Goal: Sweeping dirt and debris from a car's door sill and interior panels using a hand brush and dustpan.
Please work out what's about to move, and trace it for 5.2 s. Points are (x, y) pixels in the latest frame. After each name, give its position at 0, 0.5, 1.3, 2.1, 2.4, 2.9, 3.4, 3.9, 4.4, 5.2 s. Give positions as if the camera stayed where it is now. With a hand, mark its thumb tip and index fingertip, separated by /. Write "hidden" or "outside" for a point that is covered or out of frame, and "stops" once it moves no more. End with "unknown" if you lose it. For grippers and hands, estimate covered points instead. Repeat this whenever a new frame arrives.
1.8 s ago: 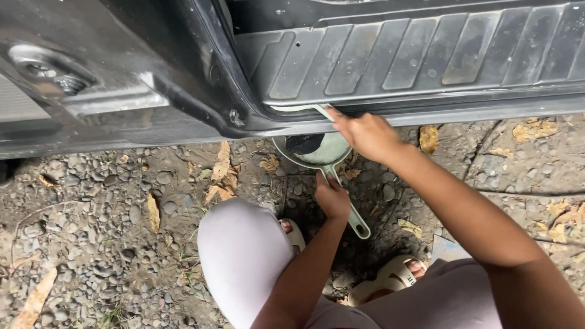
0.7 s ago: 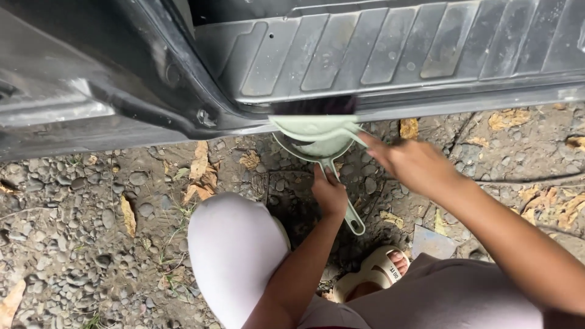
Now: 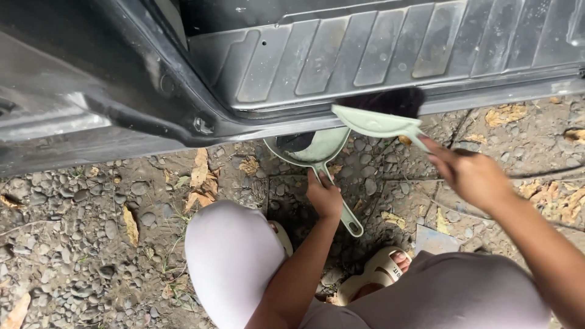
green hand brush with black bristles: (379, 119) (275, 109) (429, 139) (410, 143) outside (460, 127) (487, 112) (352, 165) (424, 61) (415, 62)
small green dustpan: (313, 149) (306, 154) (332, 149) (354, 159) (381, 147) (391, 143) (368, 140) (341, 187) (340, 145) (353, 141)
left hand: (321, 172)/(325, 173) (322, 173)/(312, 169) (334, 174)/(338, 170) (358, 172)/(359, 167) (367, 174)/(371, 176) (378, 165)/(381, 162) (351, 167)/(356, 169) (337, 174)/(345, 175) (333, 170)/(338, 168) (346, 170)/(348, 169)
right hand: (432, 159)/(421, 135) (297, 127)/(289, 114) (489, 199)/(479, 173) (480, 194)/(467, 180) outside (508, 187)/(499, 186) (519, 168)/(515, 157) (430, 198)/(417, 186) (465, 111)/(475, 130) (446, 137)/(438, 108)

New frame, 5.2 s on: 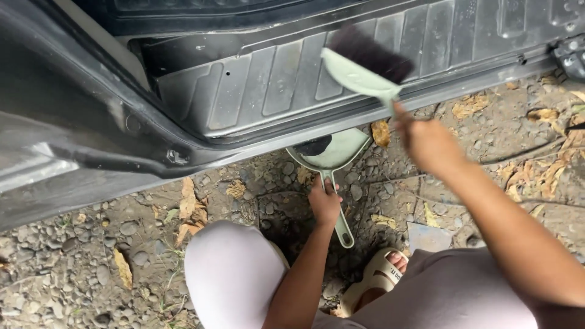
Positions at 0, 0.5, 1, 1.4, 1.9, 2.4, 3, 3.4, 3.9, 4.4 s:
green hand brush with black bristles: (364, 73) (345, 73) (326, 94) (307, 136) (326, 133) (341, 112) (342, 108) (332, 100) (287, 166) (250, 173)
small green dustpan: (329, 152) (330, 152) (330, 151) (330, 161) (329, 160) (331, 154) (331, 154) (331, 153) (337, 155) (316, 159)
left hand: (327, 179)/(330, 179) (327, 181)/(323, 174) (329, 179)/(332, 179) (330, 180)/(332, 179) (332, 181)/(335, 183) (331, 182)/(335, 183) (333, 184)/(330, 178) (333, 183)/(333, 181) (330, 184)/(326, 176) (311, 193)/(304, 183)
right hand: (404, 135)/(393, 110) (399, 133)/(390, 113) (394, 140)/(380, 121) (383, 166)/(360, 146) (396, 166)/(376, 145) (396, 154)/(382, 136) (390, 157)/(381, 142) (408, 150)/(389, 128) (367, 187)/(344, 171) (321, 184)/(309, 181)

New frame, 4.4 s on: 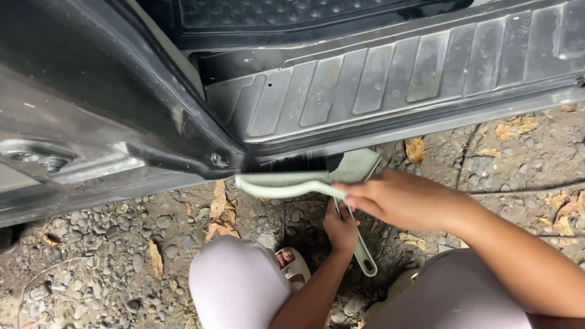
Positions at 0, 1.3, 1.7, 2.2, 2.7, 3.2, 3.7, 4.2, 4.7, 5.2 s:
green hand brush with black bristles: (287, 181) (332, 178) (363, 158) (351, 135) (309, 148) (285, 144) (284, 144) (325, 170) (337, 177) (345, 204)
small green dustpan: (347, 172) (329, 192) (306, 178) (309, 174) (310, 175) (314, 173) (314, 172) (318, 184) (327, 190) (331, 169)
left hand: (340, 205)/(333, 194) (332, 197)/(335, 196) (318, 197)/(321, 194) (318, 195)/(314, 190) (320, 195)/(313, 189) (326, 194)/(317, 189) (327, 193)/(317, 188) (327, 195)/(325, 191) (335, 196)/(332, 188) (342, 203)/(344, 199)
right hand: (356, 199)/(344, 194) (402, 209)/(379, 187) (436, 208)/(416, 169) (391, 172)/(385, 159) (346, 176)/(342, 167) (323, 165)/(314, 156) (321, 166)/(313, 157) (386, 200)/(371, 185) (402, 214)/(383, 192) (404, 227)/(384, 210)

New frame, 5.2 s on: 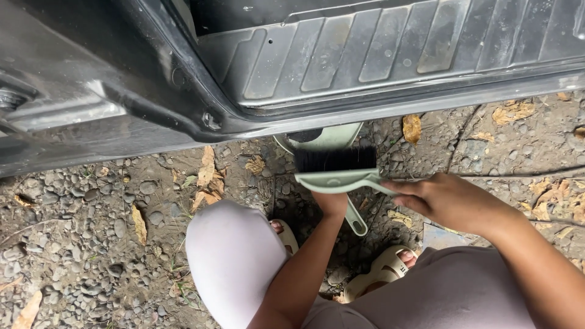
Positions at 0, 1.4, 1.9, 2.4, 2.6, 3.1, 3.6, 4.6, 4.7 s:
green hand brush with black bristles: (339, 175) (347, 167) (350, 166) (350, 168) (352, 166) (366, 170) (364, 166) (346, 143) (347, 142)
small green dustpan: (324, 142) (325, 139) (326, 137) (326, 138) (330, 137) (337, 139) (335, 136) (334, 167) (334, 166)
left hand: (333, 178)/(334, 174) (338, 179)/(341, 177) (337, 178)/(341, 175) (338, 178)/(340, 172) (339, 180)/(340, 172) (349, 183)/(352, 183) (341, 181)/(341, 172) (339, 177)/(336, 169) (338, 177)/(337, 169)
right hand: (397, 201)/(378, 184) (402, 194)/(385, 177) (405, 193)/(388, 177) (405, 195)/(387, 178) (407, 194)/(390, 177) (424, 200)/(405, 182) (431, 198)/(409, 177) (419, 185)/(396, 161) (420, 184)/(397, 159)

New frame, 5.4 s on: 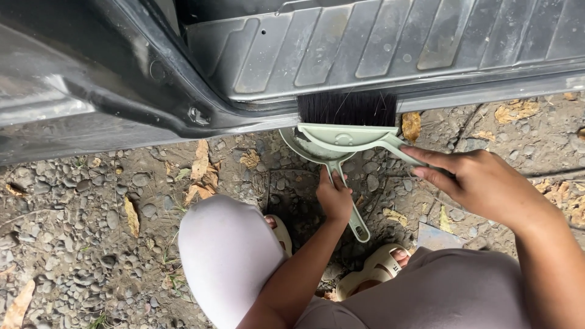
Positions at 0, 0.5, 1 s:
green hand brush with black bristles: (350, 131) (330, 109) (270, 102)
small green dustpan: (324, 154) (324, 144) (306, 147)
left hand: (334, 172)/(331, 164) (333, 172)/(324, 164) (324, 171)/(316, 162)
right hand: (420, 181)/(402, 151) (381, 146)/(375, 129) (300, 127)/(293, 102)

